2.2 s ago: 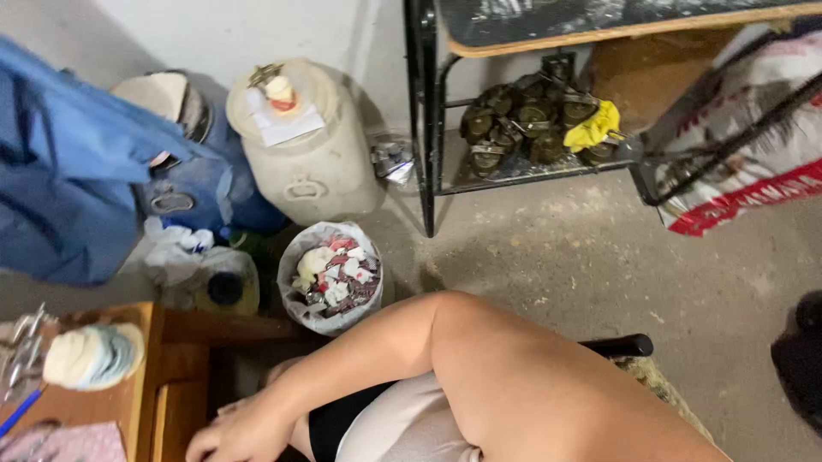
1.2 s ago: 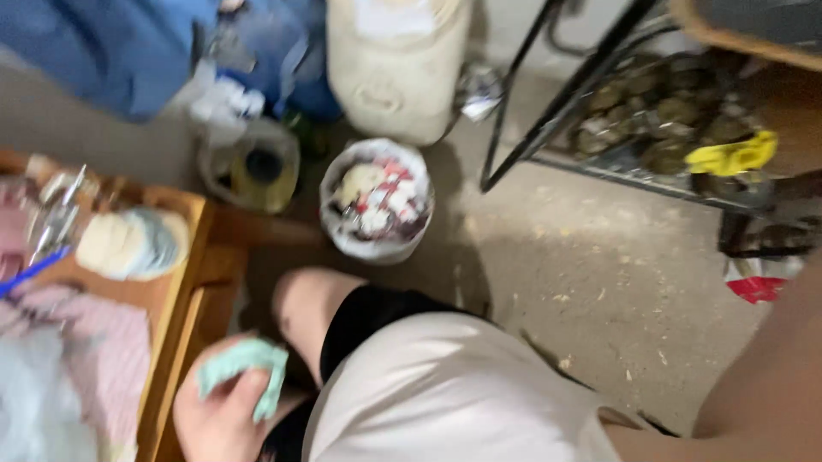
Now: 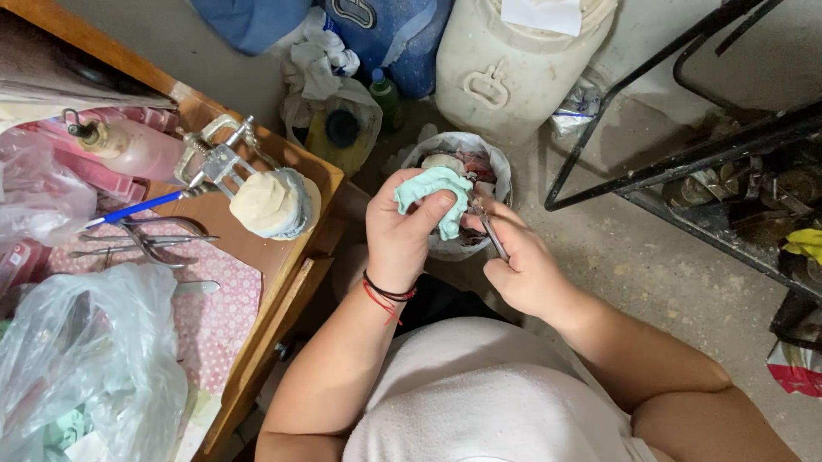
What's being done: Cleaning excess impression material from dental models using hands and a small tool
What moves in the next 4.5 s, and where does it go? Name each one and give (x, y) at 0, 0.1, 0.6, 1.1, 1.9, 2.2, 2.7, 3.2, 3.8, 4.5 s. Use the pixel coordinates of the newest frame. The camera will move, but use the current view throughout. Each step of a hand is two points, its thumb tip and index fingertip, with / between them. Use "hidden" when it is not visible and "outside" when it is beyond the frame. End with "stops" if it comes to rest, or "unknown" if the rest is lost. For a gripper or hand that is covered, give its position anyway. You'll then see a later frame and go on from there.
mint green dental arch model: (437, 193) (437, 192) (424, 201) (426, 198) (425, 215) (418, 205) (435, 214) (427, 216) (433, 232) (436, 245)
metal cutting pliers: (488, 227) (486, 224) (476, 223) (472, 224) (467, 225) (469, 232) (469, 226) (460, 223) (466, 230) (466, 240)
left hand: (451, 193)/(436, 179) (451, 194)/(436, 178) (437, 199)/(425, 182) (439, 200)/(432, 188) (438, 215)/(430, 205) (433, 203)/(425, 188) (443, 223)/(440, 219) (433, 229)/(429, 228) (445, 246)/(441, 243) (445, 259)/(444, 252)
right hand: (498, 260)/(466, 217) (496, 259)/(465, 217) (497, 250)/(472, 246) (494, 262)/(457, 228) (490, 260)/(468, 253) (494, 272)/(452, 238) (499, 264)/(459, 236) (492, 254)/(470, 248) (490, 257)/(467, 241) (499, 271)/(460, 247)

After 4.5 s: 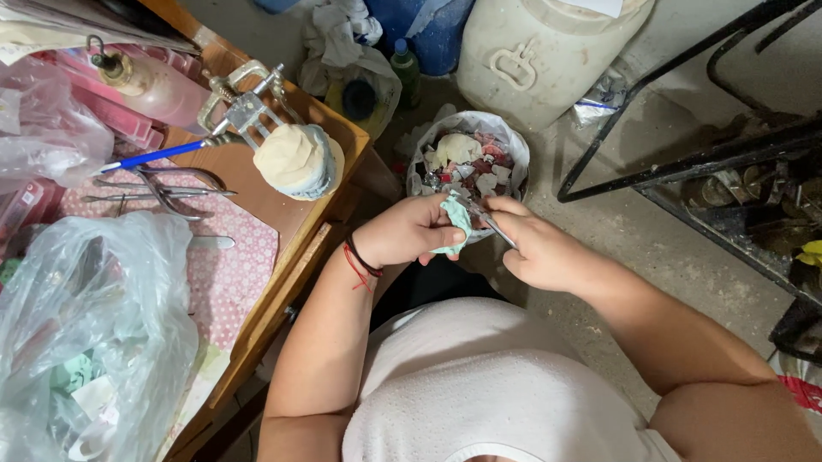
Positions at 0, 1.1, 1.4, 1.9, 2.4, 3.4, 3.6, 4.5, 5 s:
mint green dental arch model: (456, 222) (463, 240) (463, 241) (463, 246) (470, 226) (456, 157) (454, 158) (458, 176) (447, 176)
metal cutting pliers: (487, 219) (489, 216) (493, 216) (487, 208) (501, 200) (500, 221) (498, 220) (503, 213) (496, 199)
left hand: (464, 236)/(464, 229) (469, 249)/(466, 248) (469, 250)/(467, 249) (470, 254)/(469, 253) (481, 231)/(480, 229) (467, 161)/(454, 136) (465, 165)/(448, 136) (453, 185)/(442, 170) (441, 183)/(437, 168)
right hand: (517, 253)/(480, 226) (527, 239)/(489, 224) (532, 232)/(504, 231) (543, 212)/(511, 207) (554, 222)/(524, 218) (507, 266)/(477, 231) (507, 264)/(473, 225) (513, 252)/(481, 214) (519, 233)/(498, 220)

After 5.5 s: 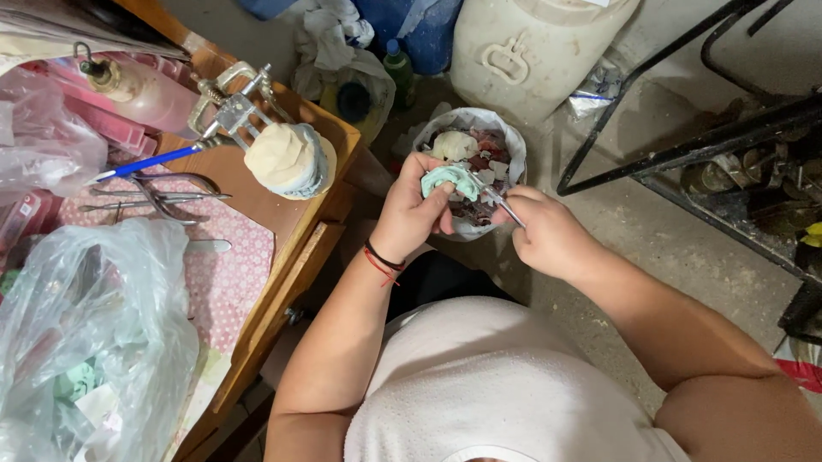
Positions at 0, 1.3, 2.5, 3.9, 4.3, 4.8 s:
mint green dental arch model: (450, 178) (452, 183) (451, 184) (451, 198) (454, 202) (447, 199)
metal cutting pliers: (501, 203) (499, 198) (487, 191) (498, 201) stops
left hand: (449, 187)/(448, 172) (460, 187)/(451, 165) (451, 191)/(445, 175) (477, 222)/(458, 143) (481, 232)/(464, 153) (473, 229)/(459, 154)
right hand: (525, 229)/(503, 222) (515, 238)/(483, 204) (510, 231)/(487, 216) (532, 233)/(496, 205) (537, 226)/(510, 223) (537, 213)/(506, 221)

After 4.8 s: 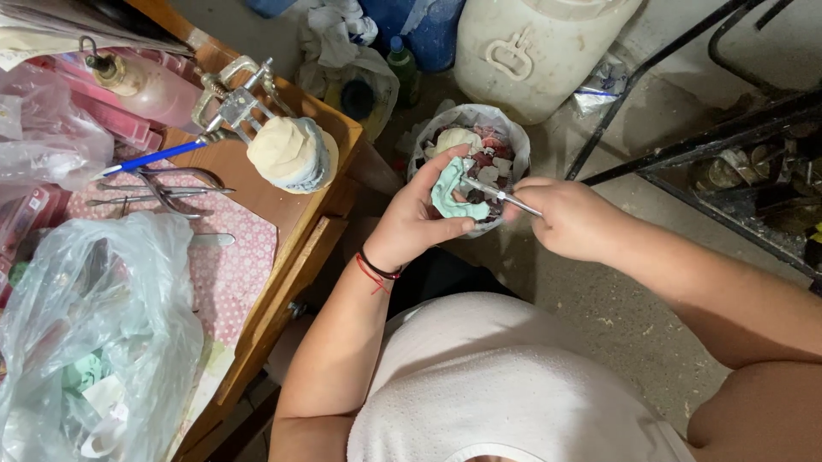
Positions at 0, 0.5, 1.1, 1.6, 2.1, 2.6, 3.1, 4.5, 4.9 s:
mint green dental arch model: (450, 195) (456, 196) (449, 197) (452, 198) (448, 196) (452, 203) (447, 204) (465, 180) (446, 180)
metal cutting pliers: (502, 195) (502, 194) (502, 199) (502, 199) (498, 199) (499, 204) (493, 204) (516, 181) (543, 162)
left hand: (475, 226)/(461, 150) (482, 225)/(462, 150) (475, 222)/(463, 144) (476, 220)/(468, 141) (470, 218)/(467, 142) (474, 221)/(476, 143) (473, 225)/(472, 145) (489, 195)/(459, 133) (483, 195)/(447, 127)
right hand: (540, 209)/(509, 217) (538, 226)/(507, 211) (540, 225)/(499, 213) (543, 226)/(503, 216) (533, 221)/(509, 228) (536, 224)/(508, 228) (545, 223)/(505, 215) (551, 190)/(529, 164) (539, 194)/(526, 166)

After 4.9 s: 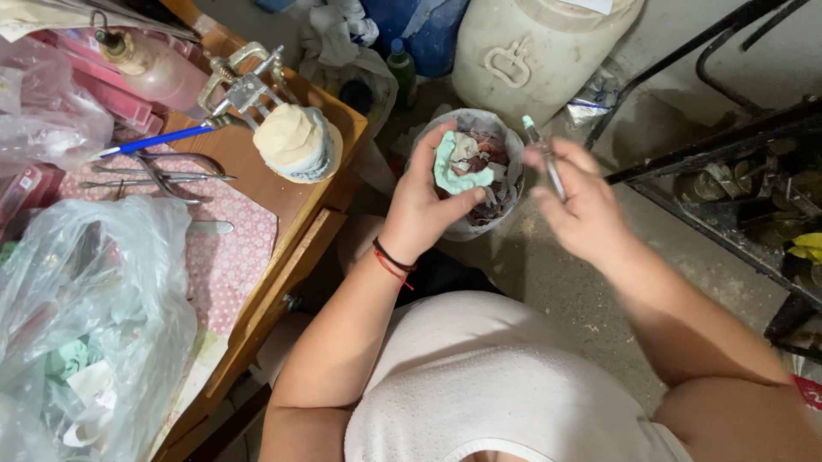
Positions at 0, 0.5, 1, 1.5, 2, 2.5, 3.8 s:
mint green dental arch model: (453, 171) (483, 211) (470, 277) outside outside outside outside
metal cutting pliers: (546, 159) (546, 156) (562, 182) (399, 259) (223, 273) (211, 274) (164, 314)
left hand: (487, 189)/(453, 121) (480, 235)/(442, 154) (494, 281)/(452, 204) (301, 458)/(244, 399) outside outside outside
right hand: (541, 191)/(530, 162) (514, 201)/(495, 174) (516, 212)/(508, 195) (409, 274)/(396, 259) (251, 273)/(246, 258) (235, 273)/(228, 258) (183, 293)/(169, 266)

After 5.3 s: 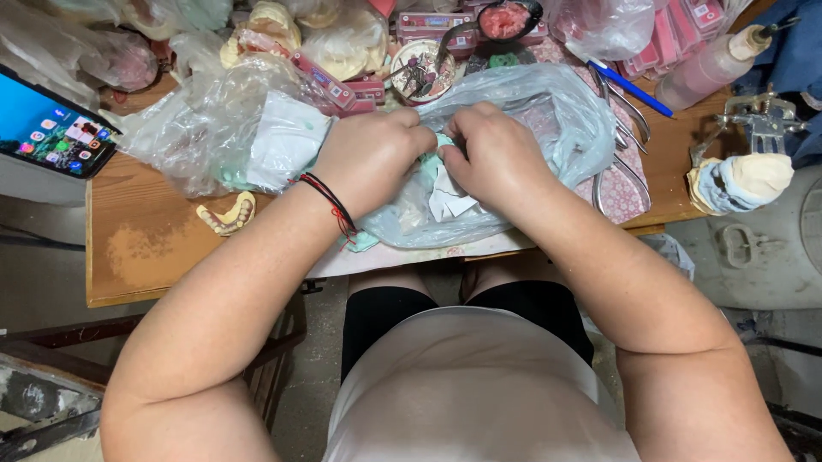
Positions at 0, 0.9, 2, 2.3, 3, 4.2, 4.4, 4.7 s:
small mint green fragment: (442, 141) (443, 186) (438, 184) (442, 191) (432, 188) (443, 231) (410, 261) (396, 255)
left hand: (413, 157)/(413, 157) (440, 184)/(443, 172) (431, 191)/(431, 187) (430, 194)/(435, 190) (427, 197)/(428, 176) (332, 232)/(320, 207) (350, 270)/(308, 213) (365, 264)/(326, 223)
right hand: (448, 151)/(453, 134) (440, 188)/(447, 169) (434, 198)/(443, 164) (435, 207)/(454, 179) (440, 192)/(449, 178) (437, 241)/(458, 239) (411, 267)/(426, 264) (406, 257)/(406, 262)

